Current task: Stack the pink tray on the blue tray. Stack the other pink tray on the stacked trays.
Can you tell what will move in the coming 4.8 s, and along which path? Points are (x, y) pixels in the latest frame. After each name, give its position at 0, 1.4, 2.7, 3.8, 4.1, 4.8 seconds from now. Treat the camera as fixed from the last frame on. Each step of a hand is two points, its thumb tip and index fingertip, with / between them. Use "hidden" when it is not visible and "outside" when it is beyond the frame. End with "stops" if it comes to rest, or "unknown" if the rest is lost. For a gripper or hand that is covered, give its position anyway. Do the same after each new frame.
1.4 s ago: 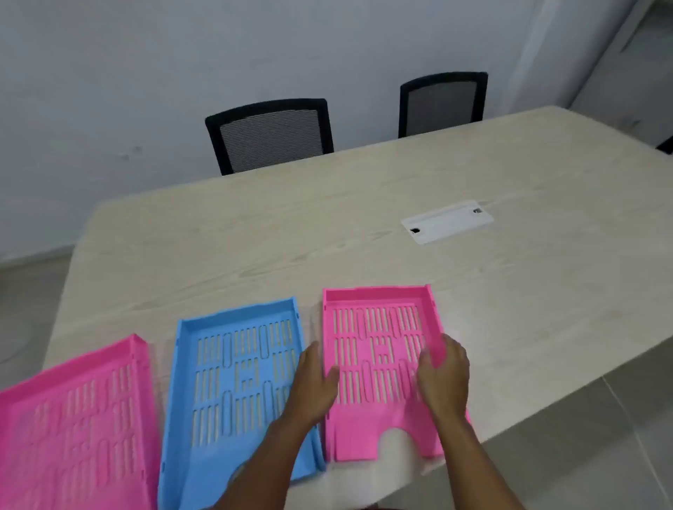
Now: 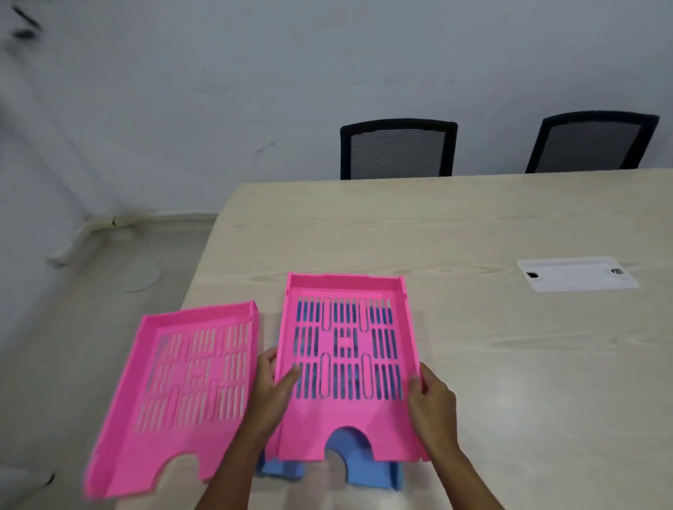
pink plastic tray: (346, 360) (332, 374) (341, 359) stops
pink plastic tray: (189, 389) (189, 389) (189, 389) (191, 391) (188, 389) (257, 336)
left hand: (302, 364)/(284, 347) (286, 382)/(272, 360) (293, 368)/(275, 345) (116, 422)/(96, 406) (117, 429)/(112, 411) (174, 385)/(164, 364)
right hand: (419, 378)/(402, 377) (403, 395)/(400, 376) (408, 374)/(420, 348) (222, 406)/(251, 376) (222, 401)/(235, 382) (318, 345)/(323, 323)

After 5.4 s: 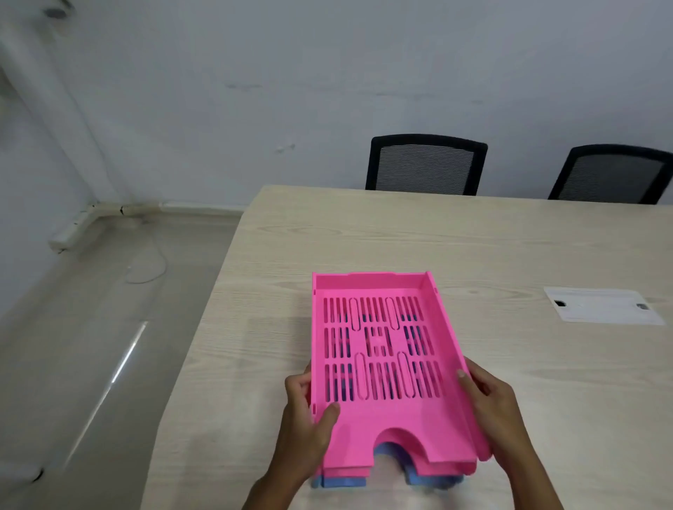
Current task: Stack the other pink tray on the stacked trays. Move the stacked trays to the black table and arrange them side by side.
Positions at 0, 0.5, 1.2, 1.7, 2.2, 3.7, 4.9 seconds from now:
pink plastic tray: (384, 397) (384, 397) (384, 397) (384, 397) (391, 381) (210, 457) outside
blue plastic tray: (381, 408) (381, 408) (381, 408) (381, 408) (386, 397) (225, 466) outside
pink plastic tray: (382, 360) (390, 360) (392, 362) (393, 366) (392, 368) (191, 460) outside
left hand: (333, 405)/(319, 380) (338, 405)/(324, 384) (339, 399)/(325, 379) (334, 378)/(321, 358) (343, 378)/(342, 376) outside/(130, 501) outside
right hand: (457, 372)/(452, 354) (458, 368)/(456, 351) (462, 373)/(456, 353) (467, 374)/(462, 361) (456, 371)/(430, 377) (259, 420)/(260, 423) outside

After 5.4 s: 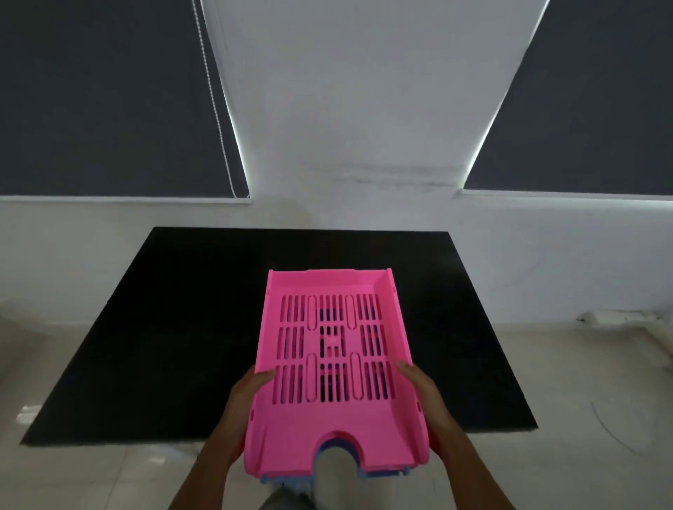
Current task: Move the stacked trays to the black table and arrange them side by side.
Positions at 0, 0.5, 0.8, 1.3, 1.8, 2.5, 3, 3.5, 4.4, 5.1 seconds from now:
pink plastic tray: (334, 374) (308, 315) (305, 315) (305, 315) (305, 315) (305, 315) (305, 315) (305, 315) (243, 299) (200, 334)
blue plastic tray: (334, 387) (308, 329) stops
pink plastic tray: (333, 363) (308, 307) (307, 306) (359, 288) (432, 313) (425, 328) (431, 322) (422, 321) stops
left hand: (281, 377)/(288, 369) (264, 297)/(269, 298) (257, 293)/(260, 273) (319, 269)/(319, 252) (416, 291)/(409, 280) (413, 306)/(390, 297) (409, 284)/(396, 267) (298, 271)/(297, 256) (184, 282)/(190, 279) (130, 313)/(134, 313)
right hand: (393, 369)/(380, 366) (354, 299)/(348, 304) (352, 293)/(350, 279) (417, 278)/(409, 264) (496, 300)/(481, 292) (487, 313)/(476, 303) (483, 290)/(475, 281) (386, 293)/(392, 281) (282, 285)/(269, 278) (218, 311)/(225, 296)

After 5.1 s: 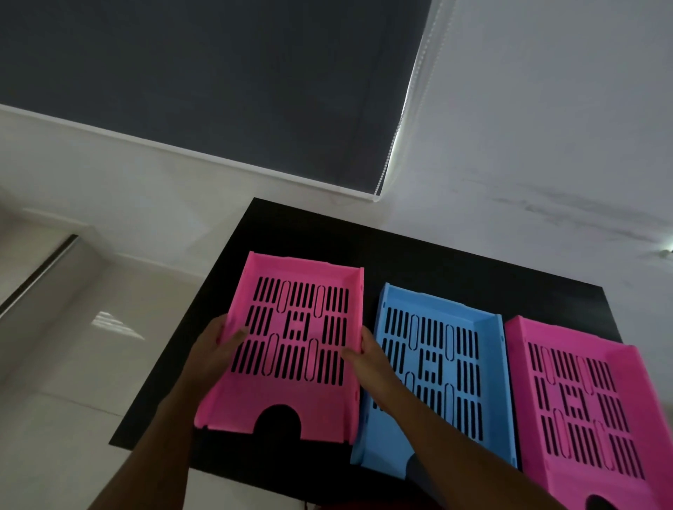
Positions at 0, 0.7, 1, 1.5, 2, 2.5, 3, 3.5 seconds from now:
blue plastic tray: (430, 379) (430, 379) (430, 379) (434, 385) (435, 384) (438, 385) (441, 386) (446, 355)
left hand: (244, 329)/(243, 323) (289, 321)/(273, 300) (379, 360)/(354, 323) (383, 372)/(367, 337) (380, 374)/(367, 341) (381, 375)/(368, 342) (381, 381)/(367, 349) (390, 348)/(378, 319)
right hand: (341, 350)/(345, 325) (408, 337)/(404, 324) (490, 375)/(491, 364) (502, 407)/(536, 386) (502, 406)/(513, 385) (505, 407)/(510, 386) (504, 414)/(516, 396) (505, 385)/(508, 371)

